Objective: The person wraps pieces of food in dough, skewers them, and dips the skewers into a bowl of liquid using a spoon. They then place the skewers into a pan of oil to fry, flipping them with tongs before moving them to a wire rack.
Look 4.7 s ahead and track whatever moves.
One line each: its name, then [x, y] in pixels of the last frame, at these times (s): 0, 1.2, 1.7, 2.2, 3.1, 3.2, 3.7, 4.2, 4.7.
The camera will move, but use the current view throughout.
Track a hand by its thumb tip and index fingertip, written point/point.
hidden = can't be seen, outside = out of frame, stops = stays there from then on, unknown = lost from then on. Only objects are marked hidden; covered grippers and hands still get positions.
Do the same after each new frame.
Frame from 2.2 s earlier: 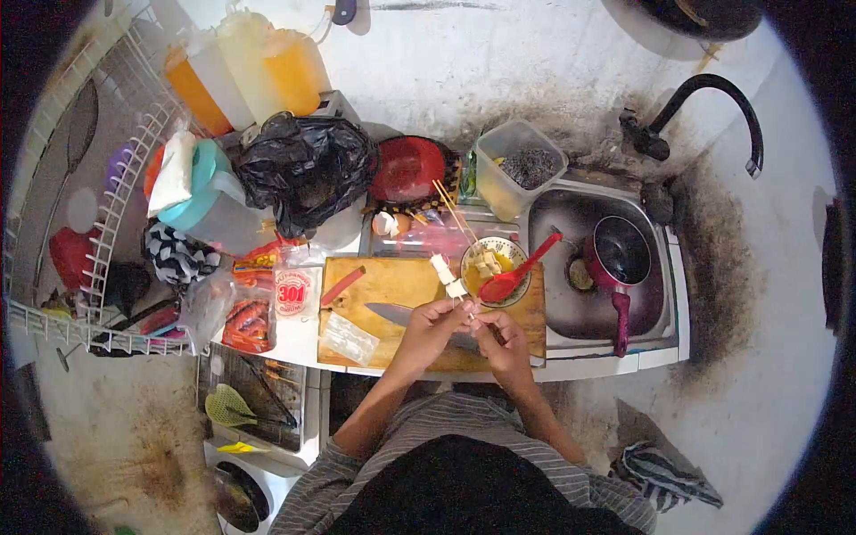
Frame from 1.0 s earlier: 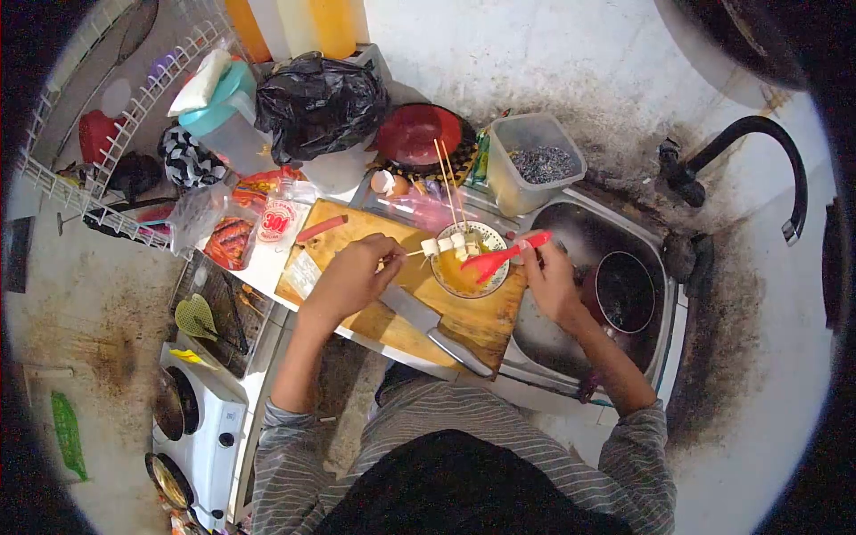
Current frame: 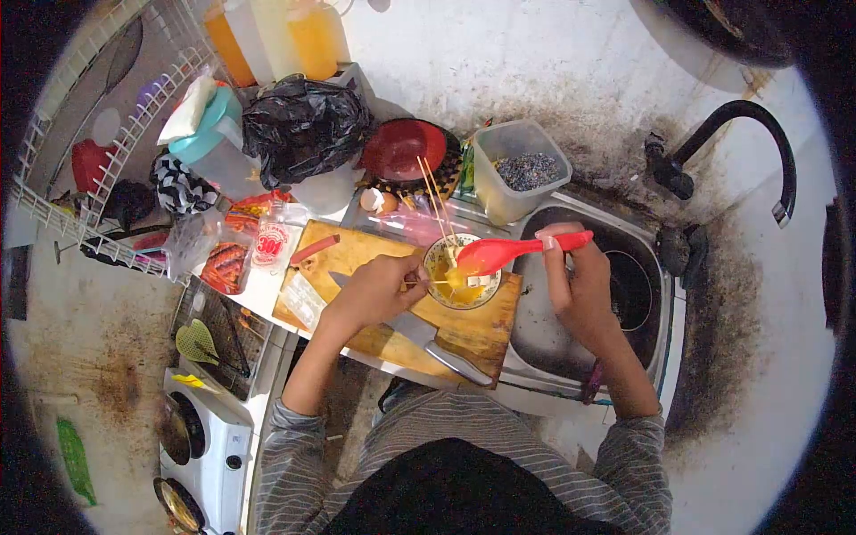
red plastic spoon: [519, 247] [502, 261] [501, 239] [509, 248] [518, 244] [524, 241] [504, 266] [498, 277] [504, 246]
skewer of dough-wrapped pieces: [455, 282] [437, 269] [444, 274] [440, 271] [435, 266] [437, 267] [446, 266] [440, 261] [446, 271]
left hand: [430, 285]/[418, 279] [404, 276]/[406, 268] [415, 281]/[416, 276] [405, 279]/[409, 272] [402, 273]/[405, 267] [402, 274]/[405, 267] [410, 272]/[413, 271] [407, 266]/[407, 270] [416, 275]/[421, 273]
right hand: [548, 242]/[544, 238] [535, 241]/[528, 244] [534, 225]/[529, 226] [544, 237]/[538, 235] [555, 235]/[547, 234] [560, 232]/[553, 232] [533, 254]/[530, 251] [531, 256]/[522, 260] [539, 239]/[533, 234]

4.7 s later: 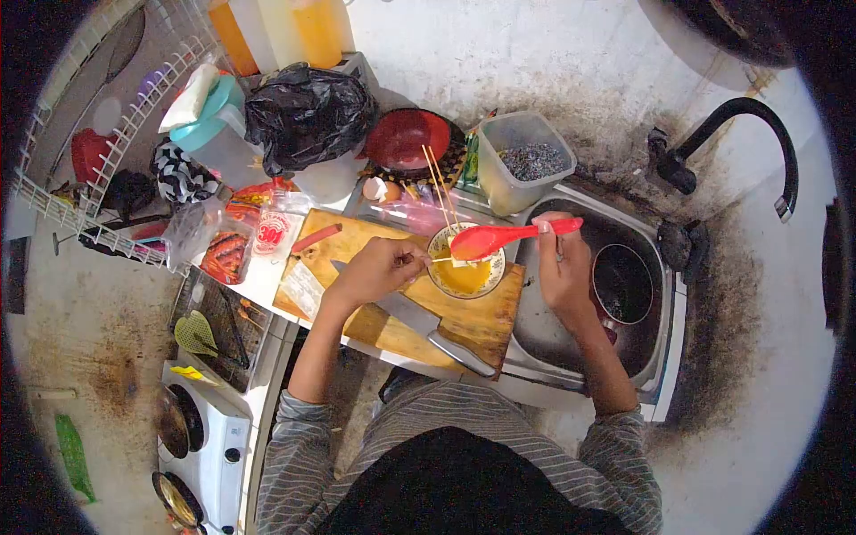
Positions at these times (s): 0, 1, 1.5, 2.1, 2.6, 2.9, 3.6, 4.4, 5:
red plastic spoon: [511, 234] [510, 255] [513, 248] [528, 238] [494, 262] [504, 249] [507, 240] [507, 242] [496, 253]
skewer of dough-wrapped pieces: [451, 259] [440, 244] [440, 249] [446, 258] [442, 248] [441, 257] [444, 262] stops
left hand: [421, 263]/[425, 262] [404, 250]/[404, 251] [403, 255]/[404, 254] [414, 260]/[418, 263] [406, 254]/[408, 255] [409, 261]/[410, 263] [414, 267]/[417, 270] stops
right hand: [545, 227]/[539, 223] [533, 248]/[532, 243] [549, 231]/[542, 232] [556, 237]/[554, 230] [512, 255]/[512, 252] [541, 232]/[533, 235] [529, 252]/[528, 241] [525, 276]/[524, 260] [507, 283]/[503, 270]

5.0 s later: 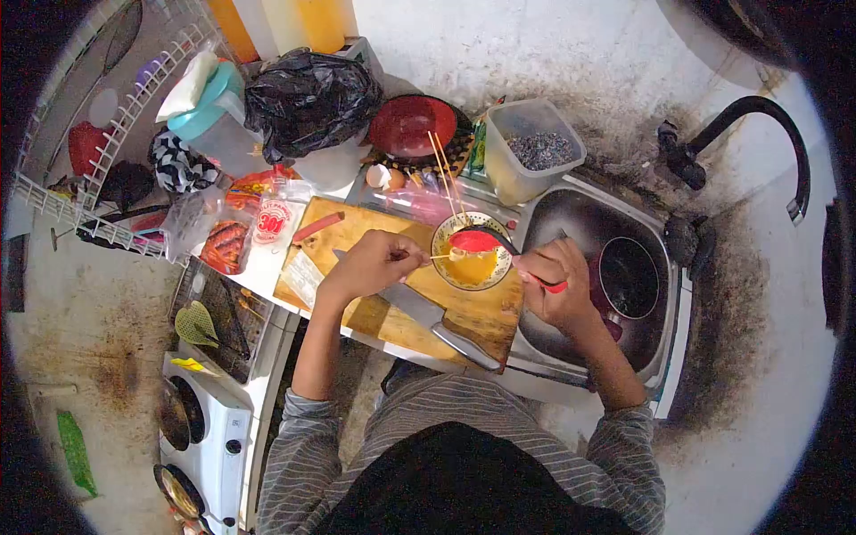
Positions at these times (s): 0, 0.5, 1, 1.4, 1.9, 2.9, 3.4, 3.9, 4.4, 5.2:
red plastic spoon: [506, 245] [532, 248] [508, 255] [518, 246] [531, 231] [524, 228] [526, 230] [538, 231] [519, 247] [500, 253]
skewer of dough-wrapped pieces: [451, 255] [448, 243] [455, 229] [453, 239] [453, 252] [451, 263] [453, 244] [461, 252] [449, 243] [447, 230]
pair of skewers with dough-wrapped pieces: [448, 186] [448, 186] [448, 186] [448, 186] [448, 186] [448, 186] [459, 221] [463, 246] [453, 236] [452, 228]
left hand: [416, 262]/[421, 264] [412, 253]/[413, 253] [414, 241]/[414, 239] [418, 248]/[418, 246] [420, 256]/[422, 255] [429, 256]/[430, 250] [442, 208]/[461, 196] [429, 228]/[430, 223] [410, 235]/[411, 224] [418, 219]/[414, 208]
right hand: [515, 276]/[513, 263] [548, 263]/[545, 252] [526, 247]/[524, 244] [554, 225]/[544, 229] [558, 233]/[553, 227] [540, 224]/[538, 217] [540, 224]/[540, 221] [553, 226]/[552, 220] [534, 238]/[534, 235] [531, 234]/[523, 236]

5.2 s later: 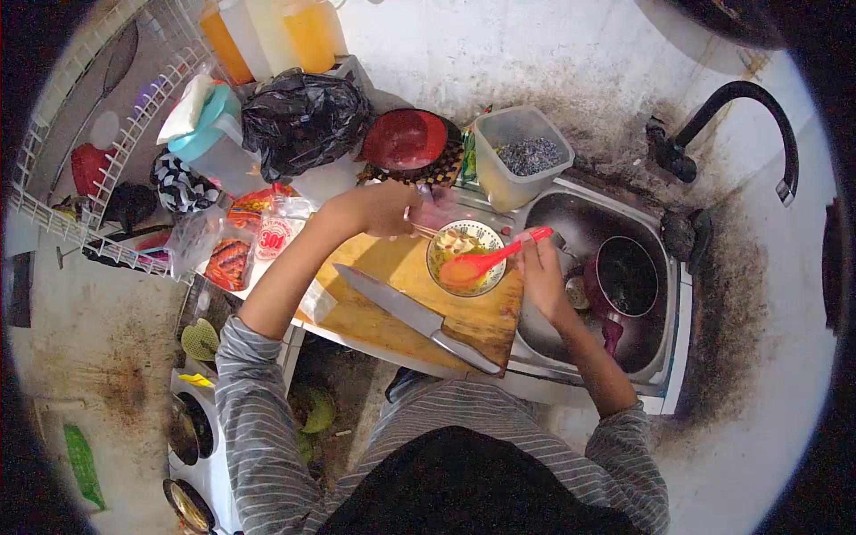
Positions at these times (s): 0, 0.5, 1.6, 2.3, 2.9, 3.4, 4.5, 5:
red plastic spoon: [494, 258] [499, 233] [496, 245] [512, 237] [495, 244] stops
skewer of dough-wrapped pieces: [440, 239] [443, 248] [442, 234] [442, 232] [438, 258] [438, 260] [438, 260] hidden
left hand: [412, 230]/[408, 220] [415, 243]/[407, 238] [412, 221]/[413, 210] [409, 216]/[408, 204] [400, 259]/[400, 243] [397, 265]/[399, 240] [374, 504]/[379, 503] [396, 531]/[401, 533]
right hand: [523, 238]/[515, 241] [520, 233]/[519, 224] [522, 224]/[519, 225] [539, 229]/[535, 227] [510, 232]/[508, 234] [519, 272]/[536, 259] [393, 429]/[400, 423] [417, 408]/[422, 404]

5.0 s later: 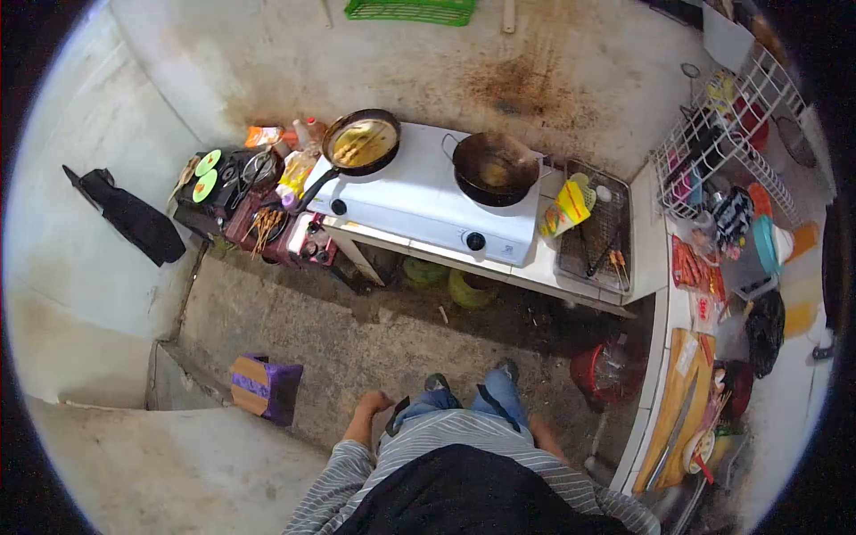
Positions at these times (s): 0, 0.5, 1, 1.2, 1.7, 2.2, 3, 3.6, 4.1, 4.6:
black and steel tongs: [599, 249] [599, 249] [594, 253] [599, 248] [613, 223] [445, 217] [374, 237] [382, 150] [419, 188] [428, 313]
left hand: [391, 404]/[382, 406] [404, 382]/[400, 377] [487, 282]/[482, 286] [483, 297]/[479, 301] [526, 256]/[527, 259] [447, 245]/[450, 238] [354, 277]/[347, 260] [328, 310]/[326, 314] [362, 247]/[355, 257] [361, 271]/[355, 275]
right hand: [527, 411]/[527, 414] [544, 321]/[542, 324] [598, 256]/[608, 266] [603, 256]/[610, 263] [619, 238]/[623, 239] [463, 250]/[461, 247] [357, 261]/[362, 272] [382, 156]/[396, 147] [413, 201]/[434, 203] [403, 323]/[412, 334]

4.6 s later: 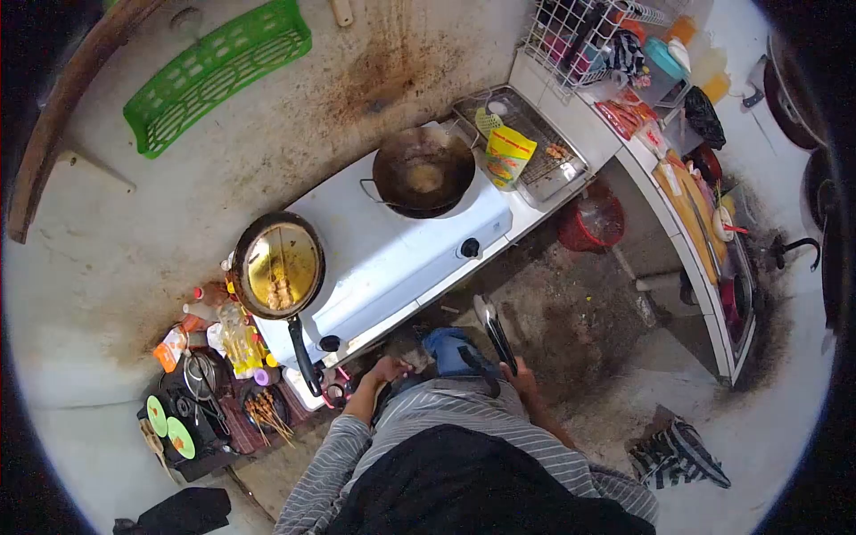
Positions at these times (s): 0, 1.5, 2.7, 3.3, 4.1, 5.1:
black and steel tongs: [496, 334] [273, 270] [273, 264] [266, 259] [268, 264] [274, 259]
golden fried skewers: [278, 278] [270, 290] [268, 294] [266, 296] [263, 300] [261, 306]
left hand: [412, 367]/[407, 373] [385, 404]/[386, 406] [384, 396]/[385, 398] stops
right hand: [502, 364]/[510, 361] [292, 246]/[272, 242] [291, 229]/[270, 232] [285, 227]/[264, 228] [287, 231]/[263, 234] [285, 228]/[268, 226]

